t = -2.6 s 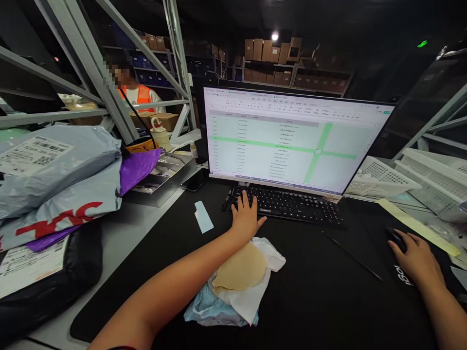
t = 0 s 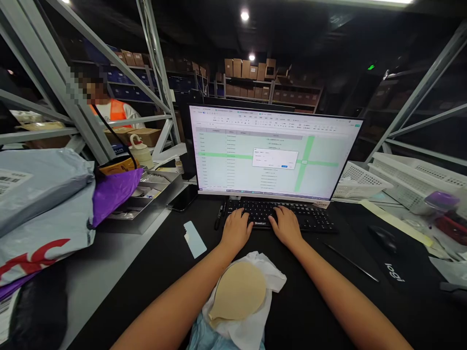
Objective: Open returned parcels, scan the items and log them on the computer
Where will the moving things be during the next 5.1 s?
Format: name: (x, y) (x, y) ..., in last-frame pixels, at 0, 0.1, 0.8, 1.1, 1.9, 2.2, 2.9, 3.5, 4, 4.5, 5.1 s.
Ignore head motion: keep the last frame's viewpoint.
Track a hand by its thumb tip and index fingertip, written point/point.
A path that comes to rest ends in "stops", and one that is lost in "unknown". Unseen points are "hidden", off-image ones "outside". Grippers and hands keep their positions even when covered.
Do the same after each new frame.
right hand: (271, 215)/(274, 208) (278, 212)/(282, 205) (279, 213)/(281, 204) (270, 220)/(269, 211) (269, 219)/(267, 212) (280, 211)/(284, 204) (279, 212)/(282, 203) (277, 214)/(278, 204) (274, 218)/(272, 211) (268, 220)/(267, 213) (272, 218)/(269, 212)

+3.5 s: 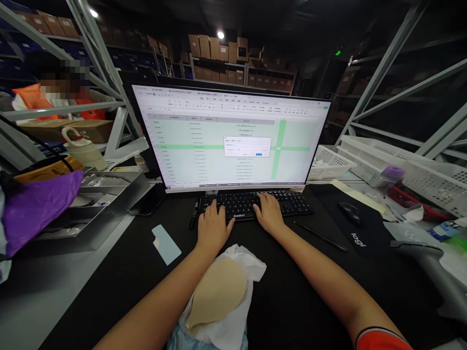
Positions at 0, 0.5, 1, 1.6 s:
right hand: (256, 204)/(257, 194) (253, 209)/(251, 202) (247, 212)/(246, 205) (251, 210)/(248, 203)

